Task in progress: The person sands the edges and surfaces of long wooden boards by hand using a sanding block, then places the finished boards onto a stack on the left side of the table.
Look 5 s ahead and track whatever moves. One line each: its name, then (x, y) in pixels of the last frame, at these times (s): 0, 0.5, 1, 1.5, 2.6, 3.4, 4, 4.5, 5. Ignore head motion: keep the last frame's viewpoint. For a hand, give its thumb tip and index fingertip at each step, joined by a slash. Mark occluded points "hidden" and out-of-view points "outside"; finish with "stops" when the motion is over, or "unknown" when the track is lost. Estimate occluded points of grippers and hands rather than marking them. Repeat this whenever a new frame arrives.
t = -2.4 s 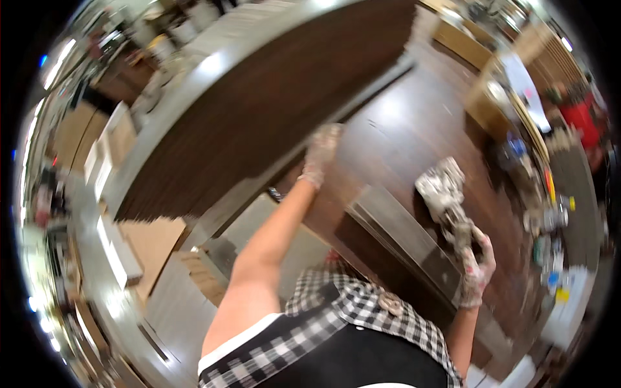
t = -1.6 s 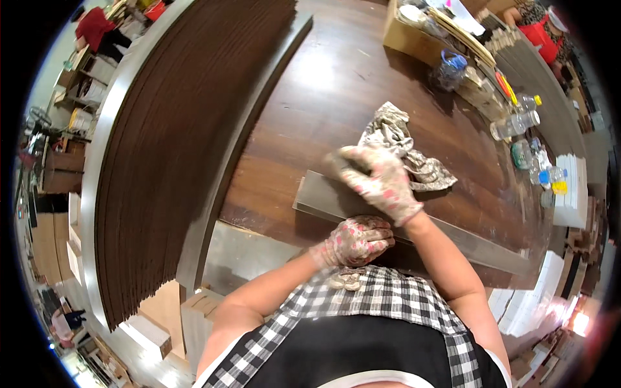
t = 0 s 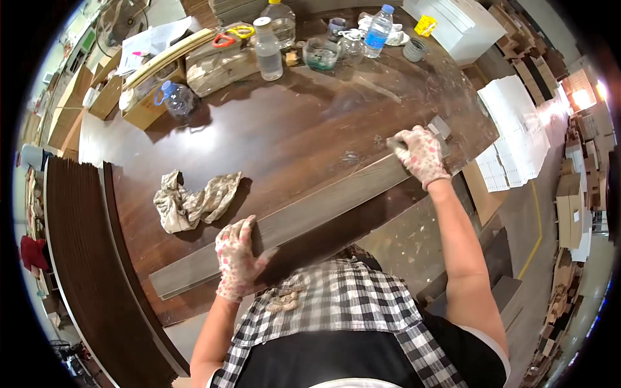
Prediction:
small gray sanding block: (397, 145) (440, 125) (356, 165) (158, 266) (436, 129) (421, 161) (368, 195) (175, 291) (221, 279)
long gray wooden board: (320, 207) (334, 196) (296, 216) (270, 229) (338, 192) (339, 193) (287, 219) (247, 237) (246, 238)
left hand: (271, 251)/(253, 216) (268, 252)/(246, 219) (274, 257)/(272, 245) (297, 251)/(298, 239) (279, 241)/(269, 211) (285, 243)/(275, 212) (186, 257)/(178, 239) (175, 263)/(176, 257) (172, 249)/(173, 240)
right hand: (394, 142)/(397, 144) (444, 122)/(445, 117) (370, 174)/(362, 161) (163, 270)/(155, 262) (440, 138)/(439, 125) (412, 168)/(426, 149) (360, 203)/(375, 183) (186, 294)/(170, 288) (233, 283)/(212, 273)

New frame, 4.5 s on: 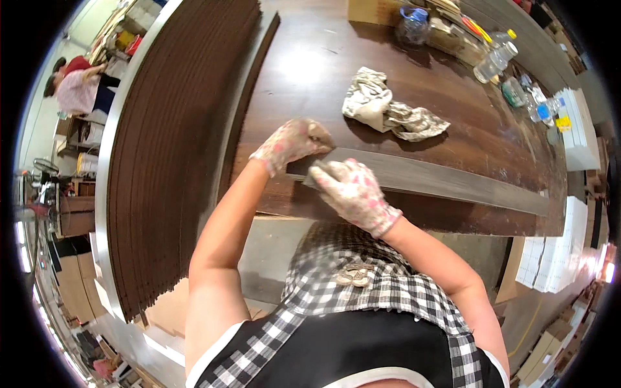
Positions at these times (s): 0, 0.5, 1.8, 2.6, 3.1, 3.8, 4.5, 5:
small gray sanding block: (315, 177) (400, 197) (560, 210) (541, 184) (522, 191) (510, 189) (266, 145) (273, 124)
long gray wooden board: (427, 178) (424, 177) (475, 192) (455, 179) (459, 193) (445, 184) (398, 176) (392, 175)
left hand: (325, 149)/(328, 144) (334, 134)/(337, 126) (429, 208)/(440, 158) (439, 202)/(457, 156) (442, 210)/(453, 194) (440, 204)/(454, 165) (451, 219)/(454, 215) (457, 219)/(457, 218)
right hand: (325, 188)/(314, 169) (401, 209)/(404, 184) (557, 206)/(562, 205) (537, 191)/(550, 179) (517, 198)/(531, 186) (507, 193)/(514, 179) (266, 149)/(261, 138) (273, 128)/(271, 114)

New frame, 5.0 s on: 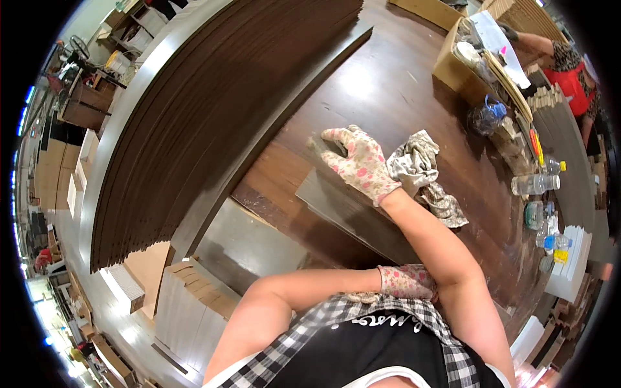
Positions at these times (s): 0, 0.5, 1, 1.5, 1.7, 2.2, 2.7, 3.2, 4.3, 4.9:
small gray sanding block: (322, 146) (434, 245) (469, 268) (489, 280) (475, 274) (500, 296) (507, 314) (497, 320) (400, 257) (293, 190)
long gray wooden board: (396, 238) (408, 250) (426, 262) (463, 287) (464, 286) (463, 289) (464, 288) (468, 287) (441, 266) (407, 245)
left hand: (430, 300)/(430, 298) (407, 305)/(416, 302) (409, 295)/(414, 296) (429, 289)/(456, 254) (426, 282)/(450, 253) (416, 275)/(442, 250) (416, 272)/(444, 246) (422, 273)/(447, 245) (350, 196)/(365, 182) (328, 169)/(324, 166)
right hand: (321, 151)/(325, 135) (436, 258)/(440, 239) (464, 264)/(469, 263) (488, 278)/(489, 279) (475, 277)/(475, 273) (500, 296)/(500, 295) (503, 319)/(511, 314) (492, 319)/(502, 320) (391, 268)/(407, 262) (297, 202)/(286, 192)

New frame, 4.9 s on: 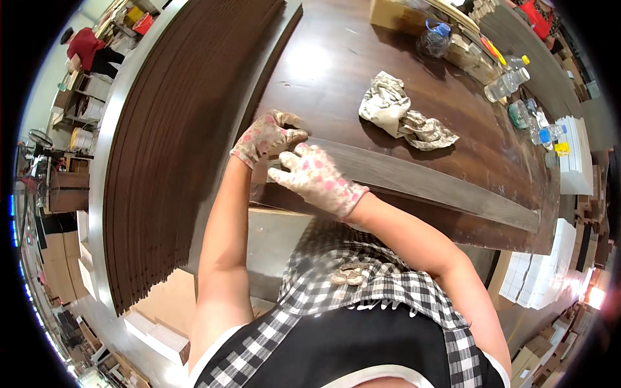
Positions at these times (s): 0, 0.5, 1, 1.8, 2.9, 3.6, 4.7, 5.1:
small gray sanding block: (279, 169) (374, 189) (430, 193) (541, 215) (482, 158) (448, 173) (407, 155) (470, 181)
long gray wooden board: (412, 178) (430, 182) (456, 190) (473, 203) (242, 93) stops
long gray wooden board: hidden hidden hidden hidden (467, 183) (467, 183) (433, 171) (484, 177)
left hand: (307, 139)/(302, 138) (316, 105)/(318, 87) (385, 136)/(387, 108) (427, 217)/(447, 174) (247, 128)/(222, 115) (280, 142)/(285, 136) (384, 216)/(390, 210) (391, 208)/(397, 201)
right hand: (288, 180)/(273, 174) (380, 201)/(374, 181) (420, 210)/(433, 192) (539, 217)/(546, 214) (481, 165)/(488, 149) (452, 188)/(452, 168) (397, 160)/(399, 151) (457, 174)/(462, 174)

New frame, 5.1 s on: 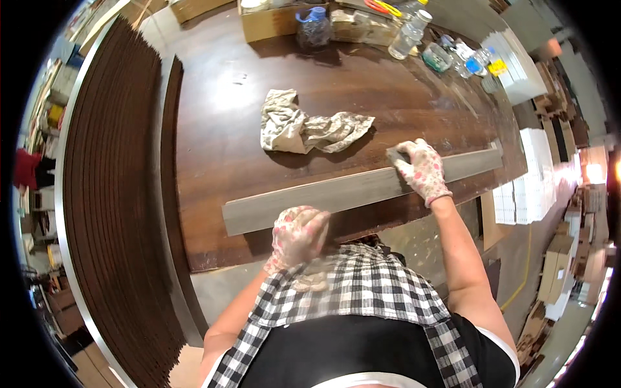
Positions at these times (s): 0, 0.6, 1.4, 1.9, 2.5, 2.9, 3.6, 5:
small gray sanding block: (397, 157) (395, 163) (494, 139) (493, 156) (464, 173) (417, 190) (293, 217) (498, 160)
long gray wooden board: (369, 187) (476, 162) (462, 166) (459, 165) (463, 165) (475, 163) (354, 193) (435, 172)
left hand: (325, 224)/(326, 216) (383, 207)/(377, 171) (371, 204)/(369, 168) (365, 204)/(369, 167) (373, 199)/(369, 163) (378, 200)/(381, 162) (235, 204)/(242, 189) (296, 196)/(296, 172)
right hand: (379, 157)/(386, 154) (404, 164)/(405, 157) (492, 137)/(493, 137) (495, 164)/(496, 154) (462, 181)/(475, 163) (424, 196)/(431, 177) (306, 229)/(292, 206) (496, 161)/(505, 154)

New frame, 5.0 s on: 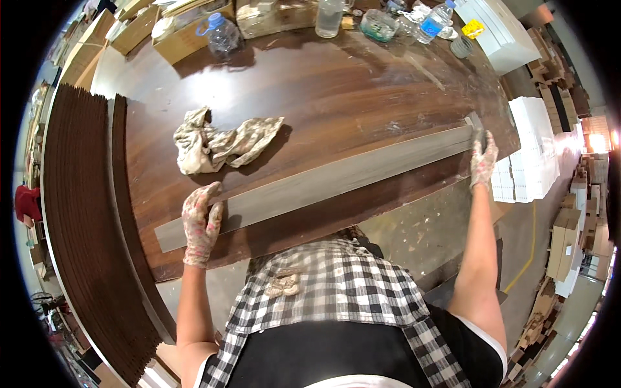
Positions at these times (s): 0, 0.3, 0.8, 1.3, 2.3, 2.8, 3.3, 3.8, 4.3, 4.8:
small gray sanding block: (479, 139) (452, 109) (411, 137) (238, 200) (201, 206) (293, 171) (392, 134) (442, 126) (193, 208) (202, 237)
long gray wooden board: (330, 178) (335, 177) (318, 184) (278, 194) (304, 179) (326, 180) (365, 166) (358, 170) (303, 185) (275, 187)
left hand: (220, 206)/(216, 184) (279, 217)/(272, 170) (286, 218)/(284, 183) (289, 237)/(296, 223) (309, 228)/(317, 215) (297, 222)/(306, 215) (318, 201)/(312, 163) (312, 211)/(320, 197) (338, 212)/(342, 200) (340, 212)/(346, 194)
right hand: (476, 140)/(488, 131) (448, 115)/(464, 98) (406, 145)/(419, 122) (242, 204)/(228, 188) (206, 208)/(196, 197) (297, 176)/(295, 164) (393, 140)/(393, 130) (451, 136)/(444, 120) (203, 213)/(193, 205) (216, 240)/(207, 244)

